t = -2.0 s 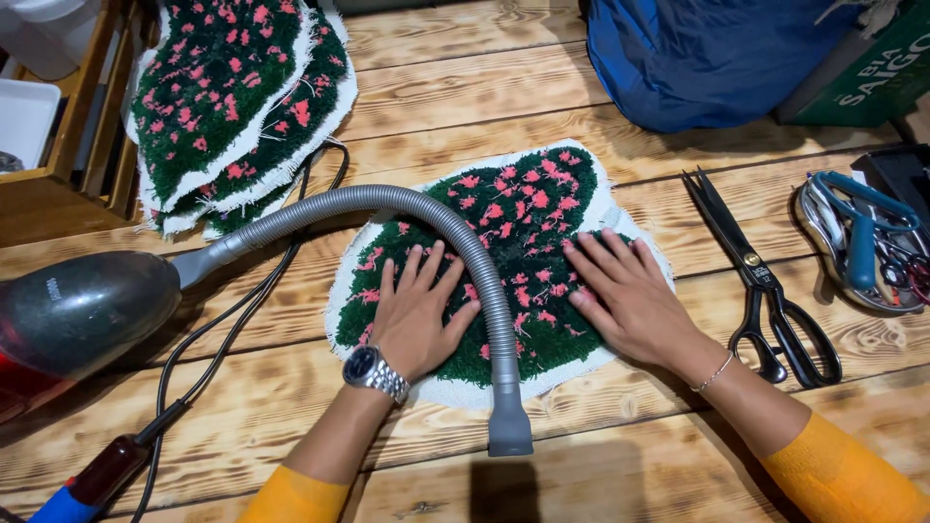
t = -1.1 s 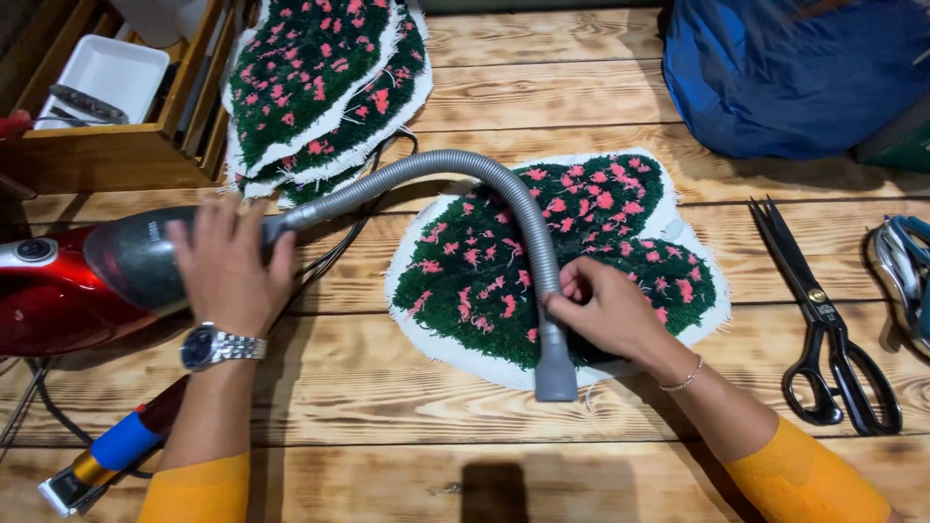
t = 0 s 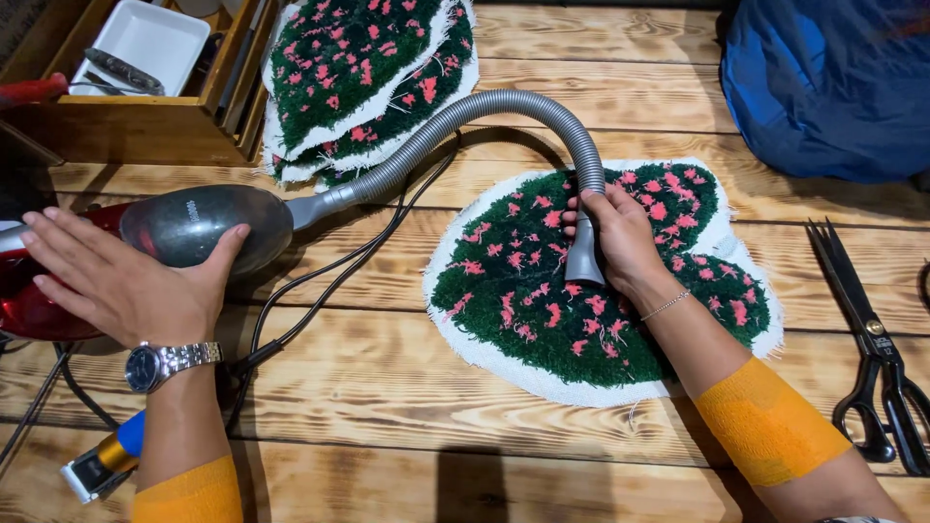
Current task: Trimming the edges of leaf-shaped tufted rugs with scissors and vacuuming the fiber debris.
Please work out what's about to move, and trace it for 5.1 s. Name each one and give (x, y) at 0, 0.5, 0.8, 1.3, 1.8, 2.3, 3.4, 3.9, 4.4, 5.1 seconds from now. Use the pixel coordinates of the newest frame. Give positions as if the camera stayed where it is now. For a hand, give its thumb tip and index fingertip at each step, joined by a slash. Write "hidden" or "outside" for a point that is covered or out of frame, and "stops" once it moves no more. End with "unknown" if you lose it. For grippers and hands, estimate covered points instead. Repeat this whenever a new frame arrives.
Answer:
grey ribbed vacuum hose with nozzle: (487, 102) (475, 106) (486, 87) (481, 115) (513, 137) (507, 114) (497, 107) (494, 103) (492, 100) (503, 104)
large black tailor's scissors: (875, 336) (875, 336) (875, 336) (875, 336) (875, 336) (905, 318) (835, 320) (842, 312) (824, 303) (832, 294)
left hand: (237, 233)/(50, 218) (236, 233)/(80, 216) (386, 219)/(337, 183) (602, 234)/(578, 244) (690, 262)/(657, 242) (675, 219)/(643, 206) (670, 185)/(647, 183) (664, 178)/(642, 178) (659, 173)/(638, 181) (685, 173)/(663, 179)
right hand: (587, 190)/(580, 192) (576, 189)/(571, 188) (559, 196)/(556, 196) (711, 256)/(698, 233) (872, 410)/outside (886, 399)/(926, 359) (862, 413)/(875, 330) (865, 400)/(887, 329) (855, 391)/(858, 311) (856, 379)/(867, 304)

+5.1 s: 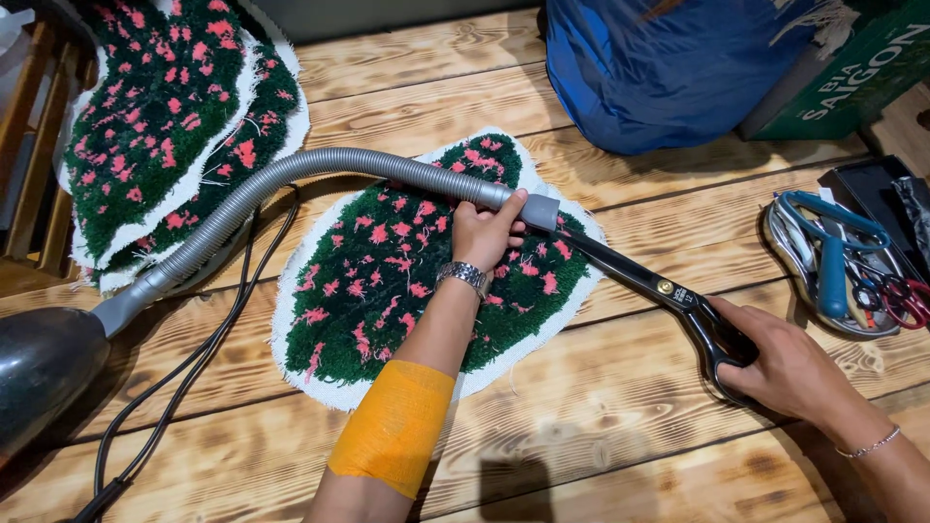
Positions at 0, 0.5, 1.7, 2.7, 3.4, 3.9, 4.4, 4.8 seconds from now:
grey ribbed vacuum hose with nozzle: (323, 158) (319, 153) (321, 156) (305, 150) (300, 150) (295, 146) (293, 141) (285, 145)
large black tailor's scissors: (673, 291) (678, 290) (664, 287) (670, 284) (662, 269) (655, 267) (652, 275) (652, 285)
left hand: (523, 194)/(510, 200) (511, 189)/(492, 194) (528, 185)/(502, 191) (499, 180)/(479, 185) (499, 179)/(481, 188) (489, 178)/(473, 185) (485, 180)/(465, 191) (475, 191)/(455, 203)
right hand: (715, 365)/(712, 289) (715, 367)/(725, 295) (700, 361)/(706, 303) (716, 358)/(710, 291) (721, 344)/(711, 279) (707, 341)/(702, 274) (705, 348)/(694, 272) (705, 353)/(696, 273)

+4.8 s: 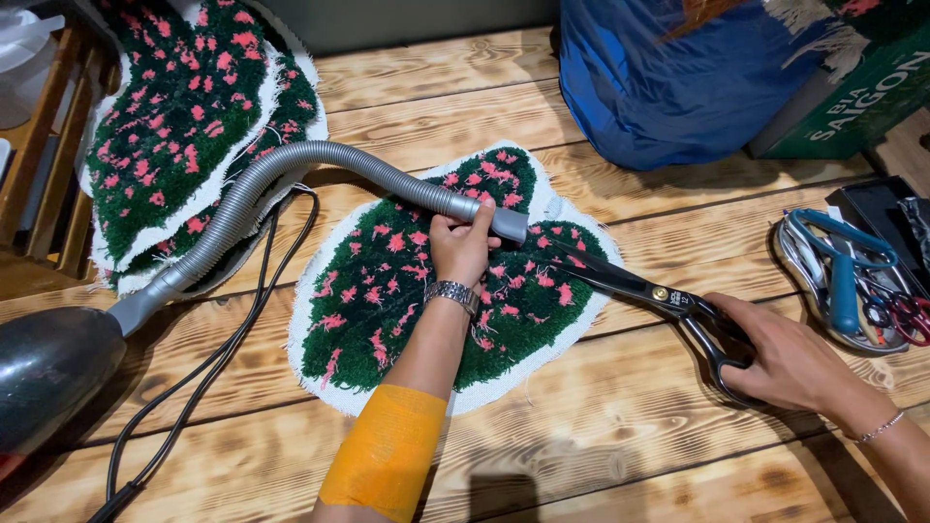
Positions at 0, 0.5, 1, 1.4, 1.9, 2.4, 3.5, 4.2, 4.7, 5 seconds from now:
grey ribbed vacuum hose with nozzle: (308, 151) (304, 144) (304, 139) (300, 134) (295, 135) (295, 137) (285, 135) (287, 134) (309, 137) (314, 141)
large black tailor's scissors: (667, 296) (666, 291) (664, 293) (655, 289) (641, 286) (634, 283) (627, 287) (626, 286) (670, 287) (664, 275)
left hand: (491, 201)/(471, 212) (491, 204)/(469, 216) (484, 203)/(468, 207) (470, 203)/(467, 210) (462, 204)/(462, 205) (461, 204)/(460, 209) (446, 205)/(450, 213) (447, 207)/(450, 212) (485, 200)/(481, 200) (498, 196)/(491, 201)
right hand: (718, 366)/(709, 286) (719, 360)/(709, 283) (717, 362)/(706, 282) (712, 358)/(698, 287) (694, 352)/(682, 281) (688, 348)/(676, 278) (681, 350)/(666, 282) (682, 348)/(667, 282) (713, 357)/(712, 285) (722, 344)/(711, 283)

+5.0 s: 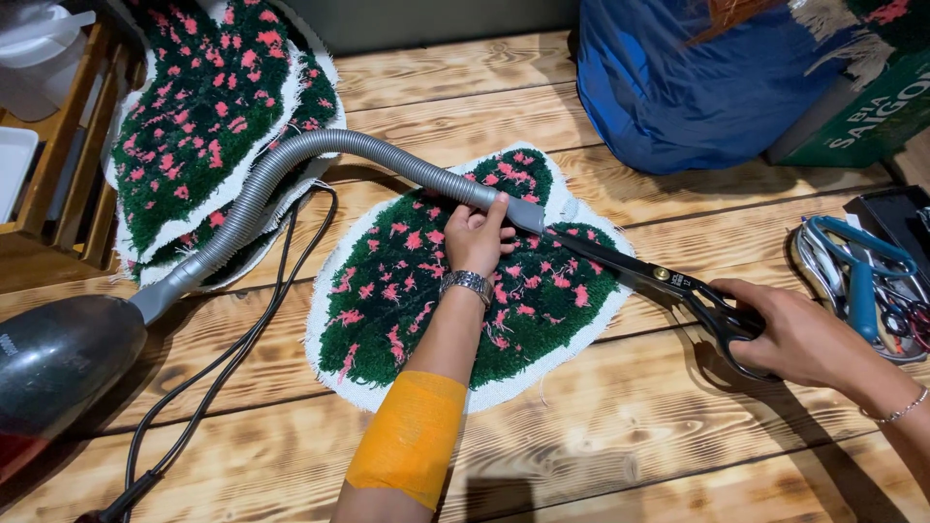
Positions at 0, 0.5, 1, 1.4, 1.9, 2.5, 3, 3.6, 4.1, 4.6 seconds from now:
left hand: (505, 196)/(497, 202) (501, 196)/(494, 201) (497, 198)/(492, 203) (498, 197)/(493, 202) (495, 196)/(494, 200) (491, 194)/(489, 198) (491, 196)/(489, 199) stops
right hand: (727, 344)/(716, 284) (733, 347)/(722, 274) (738, 333)/(723, 265) (737, 333)/(715, 260) (727, 339)/(712, 269) (727, 348)/(712, 277) (725, 341)/(713, 272) (724, 336)/(706, 267) (721, 339)/(704, 271) (740, 351)/(723, 283)

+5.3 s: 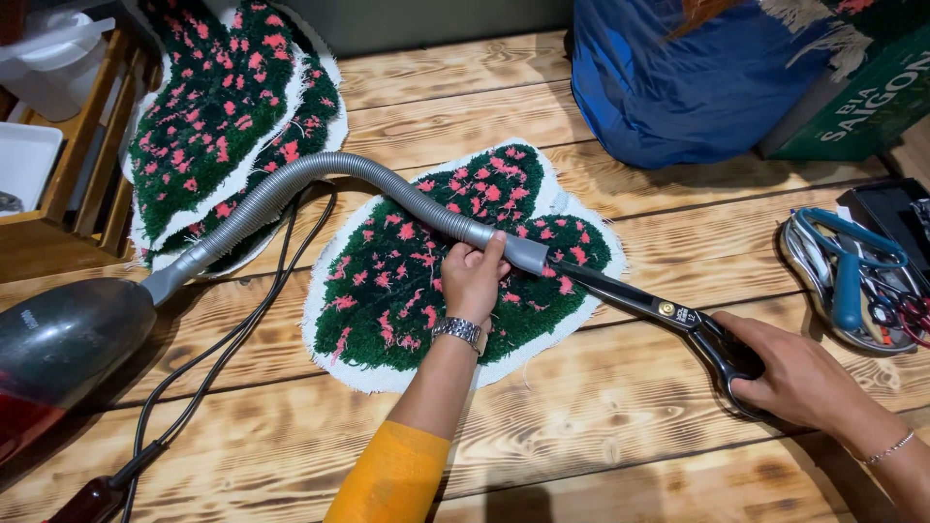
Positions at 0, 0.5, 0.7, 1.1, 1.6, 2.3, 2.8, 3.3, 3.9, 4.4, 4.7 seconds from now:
grey ribbed vacuum hose with nozzle: (337, 163) (346, 164) (349, 163) (331, 155) (329, 158) (325, 155) (324, 158) (324, 161) (342, 183) (331, 161) (333, 155)
large black tailor's scissors: (674, 312) (682, 314) (675, 313) (681, 321) (668, 320) (660, 315) (657, 313) (660, 318) (717, 329) (687, 319) (690, 316)
left hand: (501, 236)/(498, 239) (487, 244)/(493, 207) (493, 234)/(516, 210) (484, 253)/(499, 228) (479, 265)/(494, 240) (466, 267)/(482, 240) (470, 273)/(483, 248) (472, 276)/(485, 252) (507, 301)/(520, 274) (470, 286)/(487, 259) (465, 280)/(482, 253)
right hand: (730, 382)/(718, 306) (738, 385)/(727, 307) (732, 380)/(718, 305) (733, 392)/(720, 316) (732, 389)/(709, 317) (726, 381)/(702, 308) (726, 379)/(700, 305) (727, 385)/(703, 310) (777, 398)/(761, 321) (753, 380)/(728, 306) (754, 374)/(730, 307)

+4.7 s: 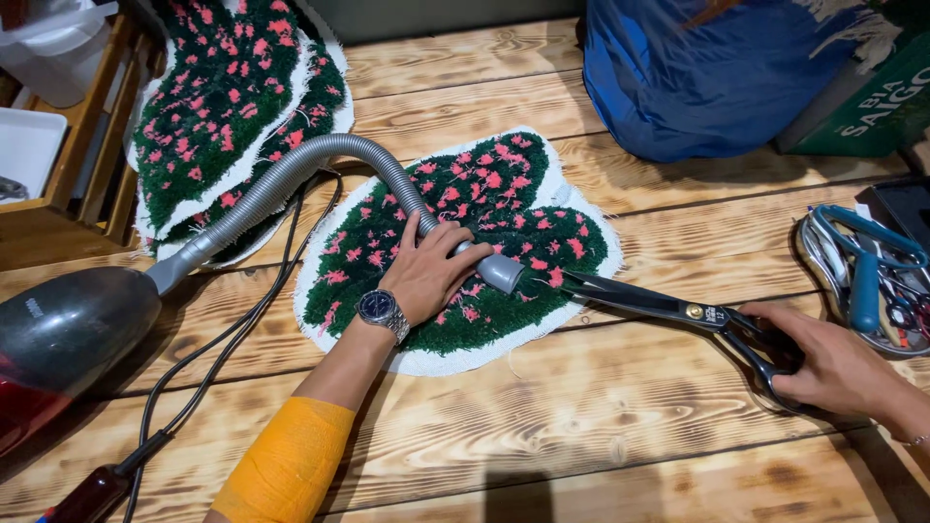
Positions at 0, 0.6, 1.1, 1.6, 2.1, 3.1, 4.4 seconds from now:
grey ribbed vacuum hose with nozzle: (339, 144) (338, 159) (338, 153) (333, 148) (332, 142) (318, 142) (312, 149)
large black tailor's scissors: (702, 314) (676, 307) (680, 316) (685, 307) (673, 314) (651, 313) (642, 321)
left hand: (472, 273)/(489, 246) (499, 280)/(513, 251) (487, 279)/(503, 249) (478, 274)/(492, 244) (472, 274)/(486, 244) (452, 282)/(469, 252) (447, 291)/(459, 263)
right hand: (767, 374)/(744, 305) (748, 372)/(715, 295) (747, 387)/(716, 306) (742, 373)/(728, 296) (741, 377)/(714, 304) (718, 377)/(692, 298) (719, 386)/(690, 311)

